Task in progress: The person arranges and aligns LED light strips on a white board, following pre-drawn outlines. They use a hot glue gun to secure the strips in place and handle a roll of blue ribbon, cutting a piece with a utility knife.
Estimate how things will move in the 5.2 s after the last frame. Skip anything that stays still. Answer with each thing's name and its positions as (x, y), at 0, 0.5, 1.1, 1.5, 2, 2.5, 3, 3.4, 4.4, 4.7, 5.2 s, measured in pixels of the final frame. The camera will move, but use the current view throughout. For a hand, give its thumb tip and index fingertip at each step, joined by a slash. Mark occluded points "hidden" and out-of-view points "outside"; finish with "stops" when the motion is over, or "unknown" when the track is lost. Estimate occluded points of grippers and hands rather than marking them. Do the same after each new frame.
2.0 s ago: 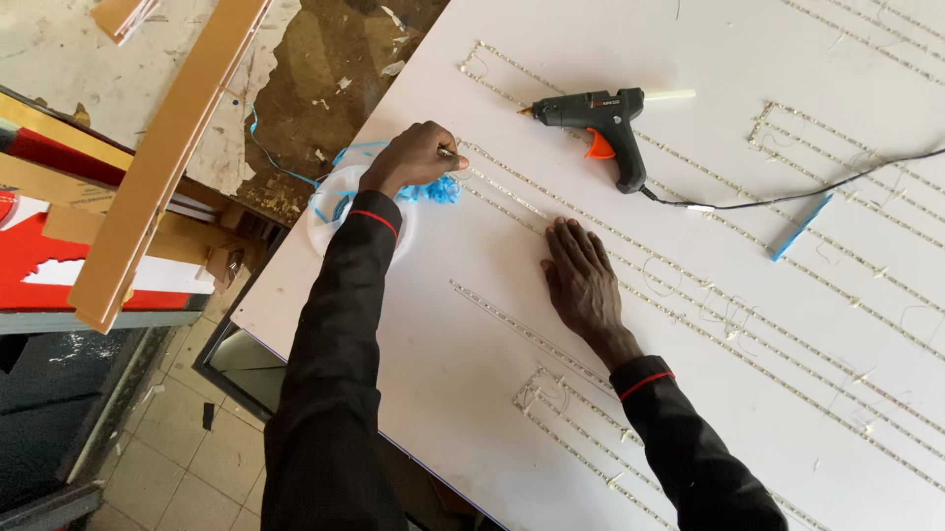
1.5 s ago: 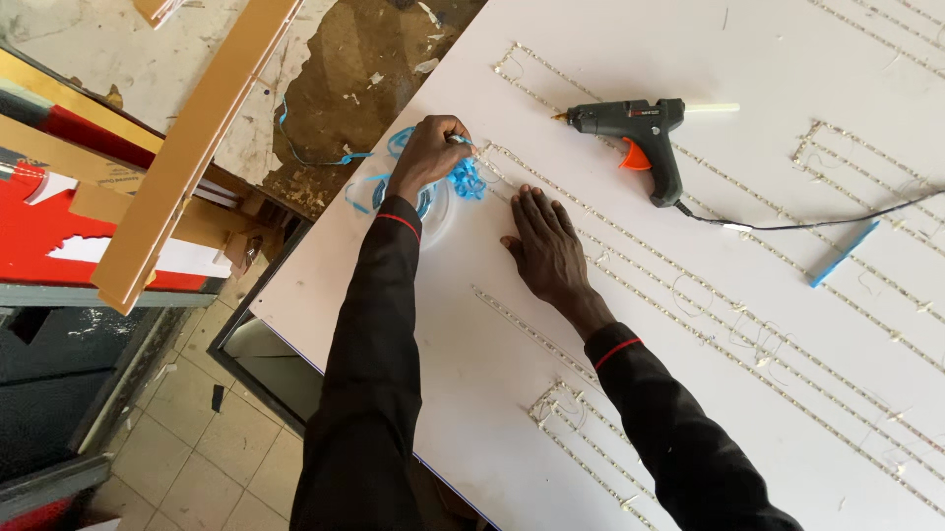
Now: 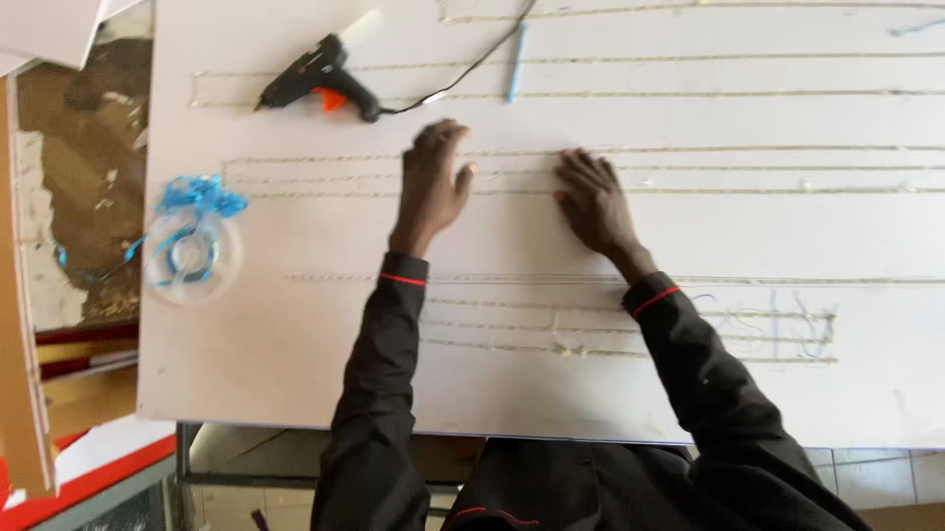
orange utility knife: hidden outside outside outside (738, 131) (431, 222) (290, 224) (289, 219) (264, 205) (235, 209) (222, 209)
left hand: (471, 169)/(468, 129) (584, 151)/(571, 129) (906, 20)/outside (907, 13)/(878, 1) (665, 121)/(654, 106) (318, 235)/(320, 222) (207, 201)/(199, 184) (112, 210)/(119, 207) (239, 181)/(228, 170) (231, 184)/(233, 185) (226, 189)/(232, 189)
right hand: (555, 195)/(554, 169) (754, 191)/(748, 169) outside outside (683, 145)/(666, 117) (436, 214)/(426, 209) (304, 231)/(327, 238) (303, 228)/(320, 226) (290, 212)/(301, 210) (278, 226)/(253, 190) (267, 224)/(241, 193)

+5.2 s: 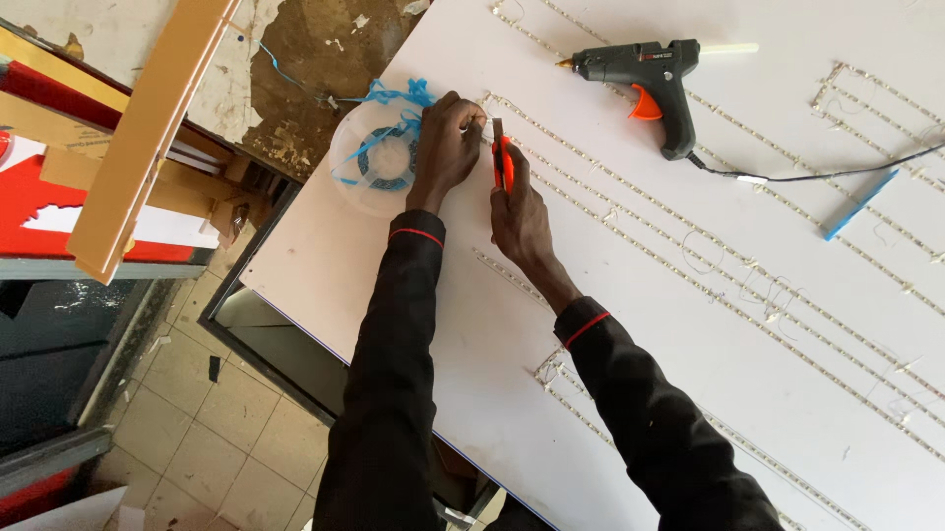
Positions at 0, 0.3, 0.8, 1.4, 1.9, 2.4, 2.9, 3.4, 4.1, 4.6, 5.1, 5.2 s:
orange utility knife: (502, 165) (501, 166) (500, 165) (497, 160) (515, 172) (550, 204) (745, 320) (761, 319) (778, 300) (944, 416) outside outside
white plastic reel with blue ribbon: (388, 156) (388, 156) (388, 156) (388, 156) (388, 156) (388, 156) (388, 156) (412, 169) (500, 268) (617, 314) (880, 468) (927, 479)
left hand: (476, 121)/(482, 126) (476, 122)/(482, 126) (475, 121)/(481, 125) (475, 121)/(483, 124) (478, 109)/(480, 99) (494, 114)/(476, 70) (481, 105)/(467, 72) (486, 187)/(424, 142) (556, 305)/(489, 266) (628, 368)/(587, 333) (891, 492)/(899, 473) (929, 497)/(940, 482)
right hand: (504, 193)/(502, 144) (506, 197)/(500, 147) (506, 197)/(504, 143) (501, 190)/(501, 140) (497, 203)/(523, 150) (534, 234)/(573, 180) (725, 322)/(741, 321) (755, 326)/(756, 341) (786, 308)/(757, 320) outside/(934, 399) outside outside

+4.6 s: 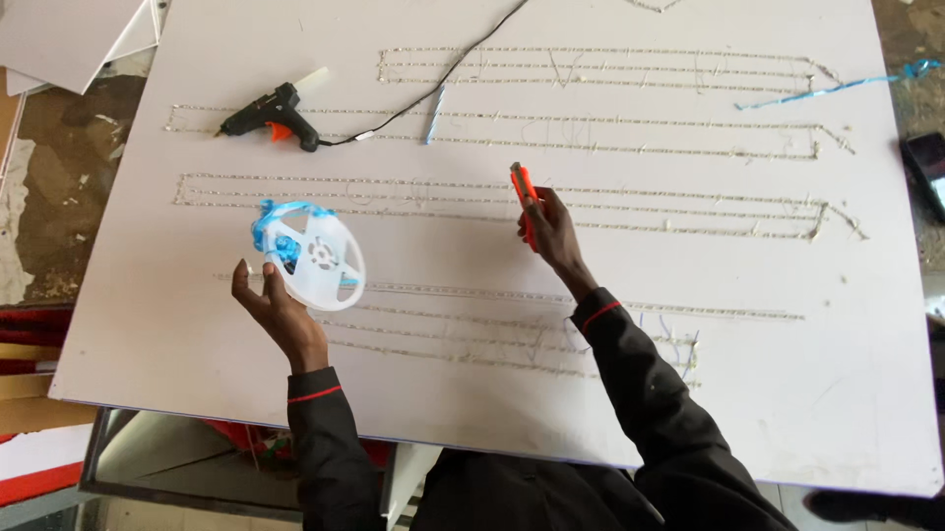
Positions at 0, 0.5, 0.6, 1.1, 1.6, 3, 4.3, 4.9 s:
black hot glue gun: (270, 112) (270, 112) (270, 112) (270, 112) (270, 112) (275, 111) (192, 164) (170, 158)
orange utility knife: (526, 198) (680, 181) (714, 155) (732, 183) (873, 111) hidden hidden hidden
white plastic reel with blue ribbon: (316, 257) (564, 259) (598, 249) (678, 213) (805, 103) hidden hidden hidden
left hand: (266, 266)/(242, 263) (519, 259)/(525, 246) (552, 250)/(559, 238) (640, 201)/(635, 185) (598, 174)/(590, 178) (207, 237)/(182, 229) (192, 222)/(182, 205) (197, 221)/(178, 209)
right hand: (527, 199)/(523, 193) (687, 173)/(670, 173) (719, 147)/(703, 144) (717, 202)/(722, 177) (845, 111)/(876, 101) (292, 131)/(318, 92) (227, 178)/(207, 153) (202, 178)/(194, 157)

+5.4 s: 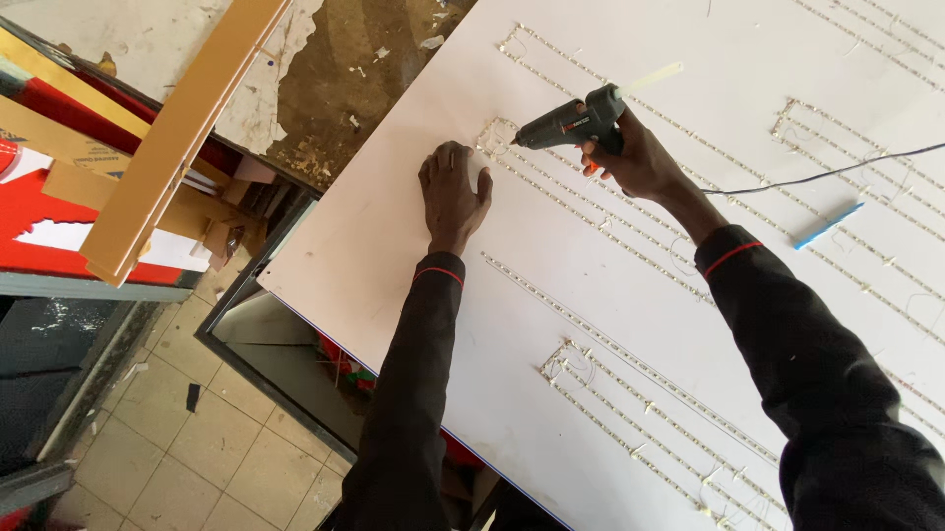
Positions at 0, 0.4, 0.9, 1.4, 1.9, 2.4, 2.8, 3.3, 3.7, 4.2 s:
black hot glue gun: (582, 122) (583, 131) (587, 132) (734, 201) (773, 257) (788, 252) (811, 283) (844, 316) (757, 289) (756, 296)
left hand: (484, 171)/(470, 155) (484, 171)/(471, 157) (485, 171)/(471, 156) (482, 172)/(473, 159) (478, 166)/(471, 157) (478, 165)/(471, 159) (477, 165)/(467, 144) (538, 211)/(554, 203) (564, 238)/(584, 219) (556, 235)/(579, 217)
right hand: (581, 146)/(587, 125) (576, 152)/(588, 136) (575, 154)/(590, 136) (691, 215)/(684, 205) (709, 255)/(706, 255) (708, 250)/(710, 254) (719, 270)/(723, 258) (758, 296)/(751, 282) (672, 266)/(678, 276) (657, 268)/(684, 274)

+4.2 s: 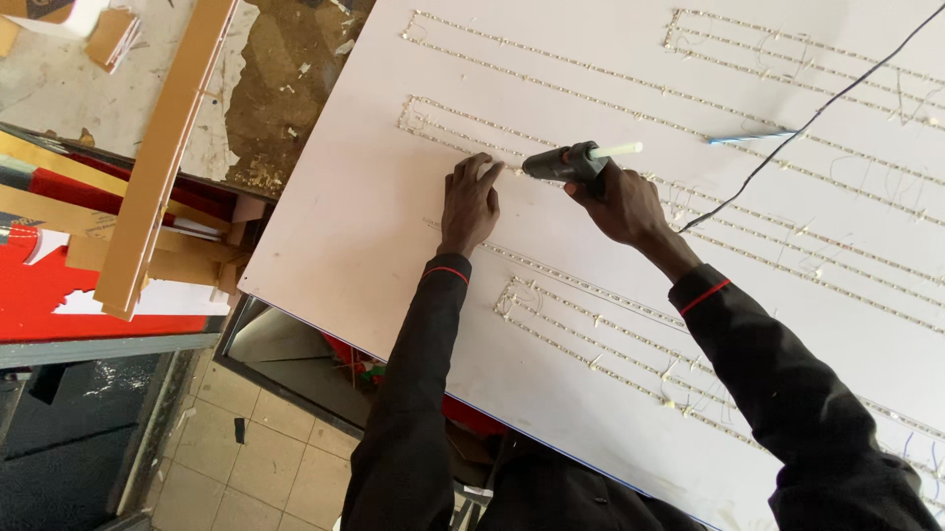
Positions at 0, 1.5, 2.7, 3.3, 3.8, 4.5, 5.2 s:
black hot glue gun: (570, 165) (729, 227) (676, 204) (706, 194) (793, 229) (785, 234) (767, 233)
left hand: (488, 189)/(504, 167) (604, 226)/(614, 200) (569, 214)/(576, 195) (563, 216)/(568, 190) (562, 217)/(572, 203) stops
right hand: (559, 188)/(593, 190) (727, 246)/(729, 257) (677, 227)/(690, 232) (704, 219)/(725, 217) (791, 247)/(774, 261) (786, 250)/(767, 242) (757, 248)/(773, 262)

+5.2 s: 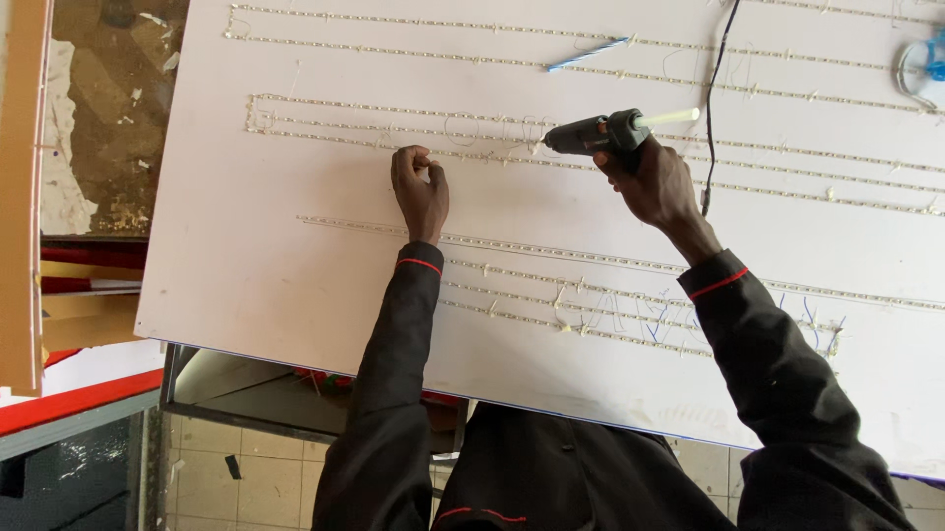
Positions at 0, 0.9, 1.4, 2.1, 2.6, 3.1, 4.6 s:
black hot glue gun: (602, 137) (750, 140) (788, 155) (812, 160) (801, 159) (835, 158) (833, 168)
left hand: (430, 166)/(426, 155) (596, 211)/(597, 200) (616, 193)/(621, 179) (614, 182)/(620, 177) (612, 180)/(620, 175) (613, 174)/(618, 169) (655, 193)/(655, 185)
right hand: (597, 154)/(618, 164) (736, 162)/(740, 158) (789, 172)/(778, 175) (804, 178)/(799, 202) (794, 181)/(803, 193) (828, 185)/(828, 181) (828, 186)/(822, 205)

